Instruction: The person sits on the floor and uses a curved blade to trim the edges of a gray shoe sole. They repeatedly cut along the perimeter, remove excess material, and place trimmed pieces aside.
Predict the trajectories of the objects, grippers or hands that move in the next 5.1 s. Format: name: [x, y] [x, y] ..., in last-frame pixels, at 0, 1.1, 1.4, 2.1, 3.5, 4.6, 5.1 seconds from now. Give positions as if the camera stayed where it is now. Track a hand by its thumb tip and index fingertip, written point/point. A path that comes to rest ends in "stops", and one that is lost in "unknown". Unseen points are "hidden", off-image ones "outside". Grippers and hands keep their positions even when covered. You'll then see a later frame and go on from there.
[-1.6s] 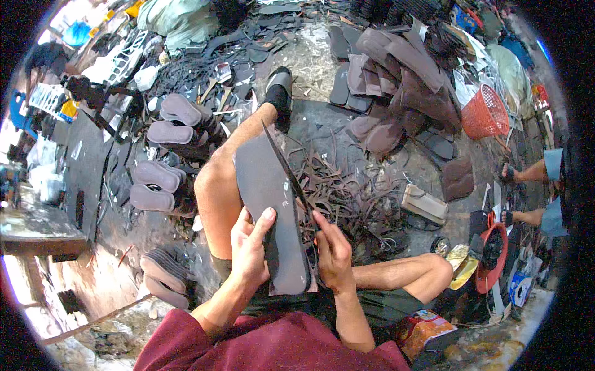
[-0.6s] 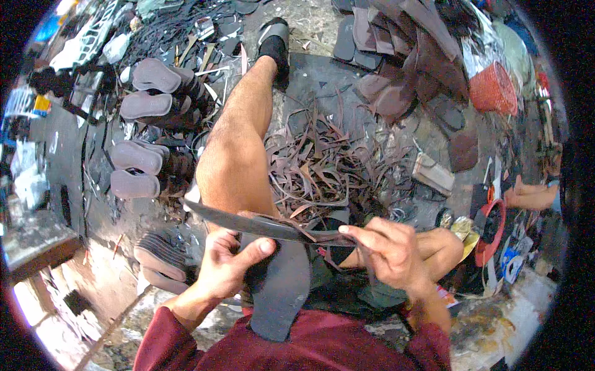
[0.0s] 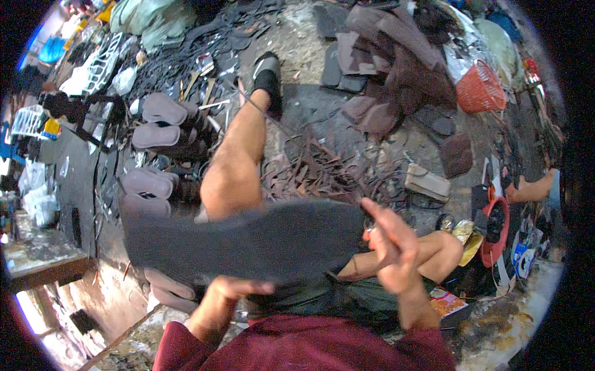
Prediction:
long curved knife: [370, 223] [273, 180] [260, 115] [294, 249] [384, 246] [325, 238] [359, 159]
gray shoe sole: [246, 243] [277, 198] [286, 198] [269, 290] [222, 154] [276, 225] [123, 240]
left hand: [260, 239]/[266, 213] [283, 243]/[262, 215] [294, 242]/[269, 210] [257, 234]/[266, 226] [256, 161]/[255, 145] [304, 264]/[302, 244] [169, 246]/[158, 239]
right hand: [369, 231]/[364, 201] [325, 218]/[318, 196] [295, 168]/[294, 138] [333, 271]/[331, 254] [383, 256]/[387, 234] [340, 244]/[337, 225] [371, 200]/[363, 192]

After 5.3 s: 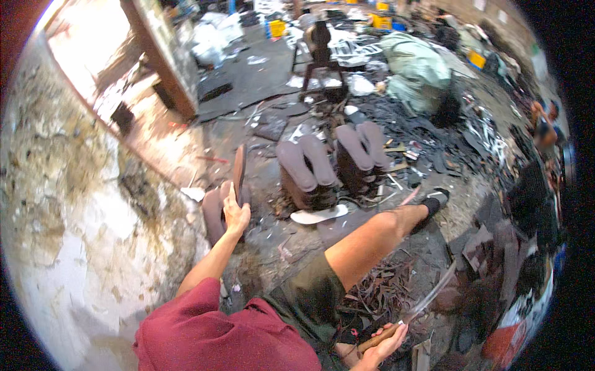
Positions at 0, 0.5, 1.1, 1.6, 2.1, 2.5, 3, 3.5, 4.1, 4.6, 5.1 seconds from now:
long curved knife: [430, 297] [439, 289] [476, 296] [475, 312] [484, 343] [471, 341] [366, 345] [390, 282] [398, 238] [448, 270] [352, 311]
gray shoe sole: [239, 174] [215, 205] [223, 213] stops
brown sheet with two gray soles: [450, 297] [450, 297] [447, 287] [444, 289] [430, 315] [429, 278] [423, 268] [410, 276] [405, 275] hidden hidden
gray shoe sole: hidden hidden hidden hidden hidden hidden hidden hidden hidden [393, 291] [354, 298]
left hand: [243, 203]/[228, 181] [223, 226]/[212, 223] [278, 201]/[280, 190] [398, 266]/[416, 247] [409, 275]/[436, 252] [410, 271]/[413, 259] [411, 262]/[407, 251] [396, 274]/[392, 255] [387, 279]/[383, 258] [387, 302]/[393, 284] [389, 268]/[383, 274]
right hand: [405, 325]/[404, 320] [444, 306]/[445, 306] [454, 288]/[453, 300] [445, 300]/[446, 312] [428, 345]/[433, 356] [411, 343]/[410, 343] outside [366, 337]/[375, 330] [381, 303]/[388, 289] [384, 314]/[417, 296] [350, 351]/[359, 342]

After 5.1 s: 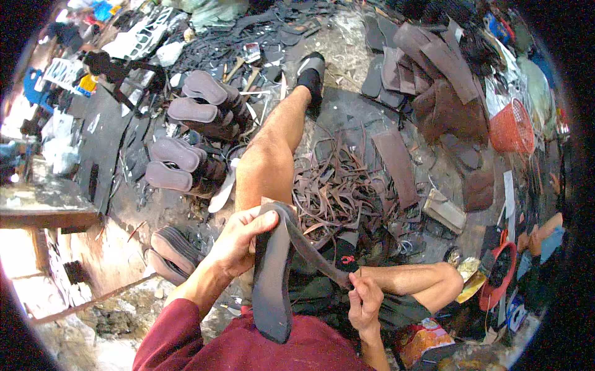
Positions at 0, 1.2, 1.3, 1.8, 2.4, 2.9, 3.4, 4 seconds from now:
long curved knife: [311, 255] [377, 222] [367, 246] [374, 244] [319, 166] [276, 232] [311, 267] [306, 270]
gray shoe sole: [272, 274] [321, 165] [312, 174] [287, 195] [289, 211] [285, 280] [289, 299] [314, 314]
left hand: [275, 215]/[286, 216] [353, 173]/[366, 172] [342, 187]/[354, 184] [324, 230]/[322, 225] [318, 249]/[317, 232] [273, 227]/[287, 217] [310, 267]/[308, 249] [359, 294]/[360, 282]
right hand: [349, 289]/[349, 275] [388, 285]/[402, 266] [381, 296]/[389, 279] [370, 257]/[381, 232] [352, 224]/[352, 203] [333, 272]/[333, 250] [383, 292]/[381, 270] [377, 285]/[372, 255]

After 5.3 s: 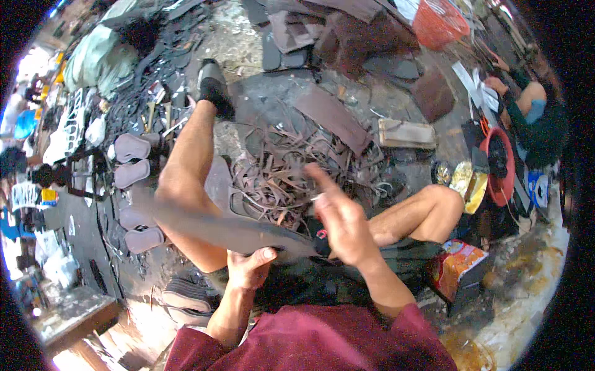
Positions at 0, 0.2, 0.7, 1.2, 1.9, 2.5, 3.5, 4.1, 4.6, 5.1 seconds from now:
long curved knife: [314, 193] [325, 126] [352, 61] [315, 88] [264, 129] [306, 257] [196, 234] [314, 208] [256, 226] [290, 249]
gray shoe sole: [228, 230] [279, 261] [282, 167] [185, 297] stops
gray shoe sole: [333, 119] [333, 119] [331, 109] [329, 101] [248, 232] [238, 274] [248, 275] [233, 187] [228, 215] [223, 223]
left hand: [271, 253]/[263, 219] [270, 234]/[264, 219] [279, 249]/[213, 216] [191, 319]/[189, 323] [207, 227]/[160, 203] [194, 234]/[209, 226] [222, 245]/[236, 224] [226, 185]/[238, 169] [227, 227]/[225, 206] [236, 237]/[229, 216]
right hand: [321, 199]/[317, 170] [307, 200]/[302, 186] [297, 137]/[299, 124] [341, 126]/[349, 109] [324, 242]/[298, 233] [352, 269]/[342, 256] [255, 204]/[238, 201] [366, 253]/[366, 228] [341, 259]/[331, 237] [352, 269]/[341, 250]

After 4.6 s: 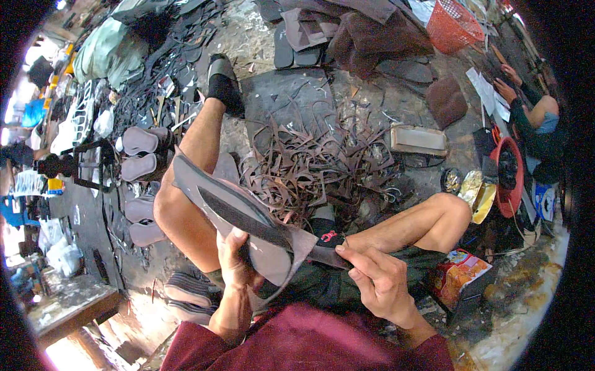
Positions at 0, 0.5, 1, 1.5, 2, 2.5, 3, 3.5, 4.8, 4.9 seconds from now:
long curved knife: [265, 232] [298, 256] [222, 206] [179, 210] [250, 237] [209, 231] [317, 205] [263, 220] [334, 29] [354, 28]
gray shoe sole: [237, 218] [240, 230] [252, 234] [280, 267] [273, 289] [286, 277] [229, 163] [231, 197] [282, 161] [221, 177]
left hand: [235, 231]/[235, 208] [243, 243]/[238, 220] [265, 258]/[253, 226] [207, 233]/[220, 209] [225, 245]/[235, 232] [238, 251]/[253, 225] [241, 188]/[240, 173] [252, 237]/[250, 223] [290, 252]/[236, 212] [227, 253]/[183, 234]
right hand: [349, 270]/[341, 248] [358, 280]/[349, 261] [302, 230]/[284, 209] [268, 241]/[257, 216] [320, 247]/[307, 231] [279, 220]/[257, 206] [364, 253]/[360, 231] [334, 249]/[325, 230] [309, 133]/[312, 120] [339, 112]/[340, 102]

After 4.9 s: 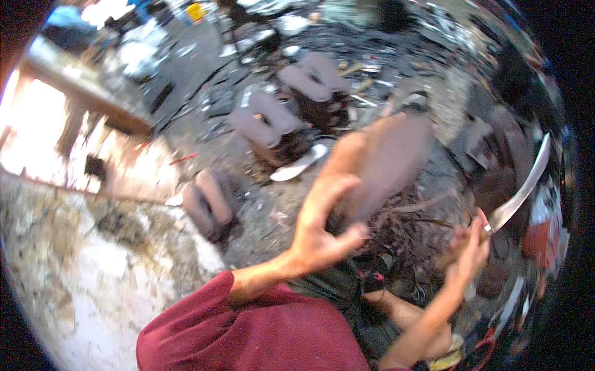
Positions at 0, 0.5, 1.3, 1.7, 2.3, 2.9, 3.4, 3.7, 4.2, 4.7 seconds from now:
long curved knife: [521, 193] [487, 253] [446, 299] [465, 283] [457, 289] [469, 291] [503, 307] hidden [526, 226] [399, 308]
gray shoe sole: [383, 172] [200, 202] hidden hidden hidden hidden [197, 207] stops
bunch of brown sole sheets: [502, 139] [502, 139] [502, 139] [513, 150] [483, 162] [462, 149] [486, 159] stops
brown sheet with two gray soles: hidden hidden hidden hidden hidden hidden [439, 132] [472, 174] [458, 232] [429, 178]
left hand: [355, 222]/[348, 176] [229, 208]/[213, 200] [497, 153]/[487, 133] [514, 166]/[486, 138] [468, 167]/[453, 142] [449, 193]/[462, 171] [405, 123]/[397, 117] [433, 180]/[427, 171] [431, 250]/[438, 216] [420, 187]/[406, 163]
right hand: [474, 222]/[475, 216] [495, 317]/[504, 302] [422, 313]/[418, 316] [442, 297]/[438, 299] [433, 304]/[432, 305] [441, 306]/[456, 309] [446, 341]/[461, 340] [492, 334]/[501, 331] [465, 245]/[475, 247] [396, 318]/[407, 304]

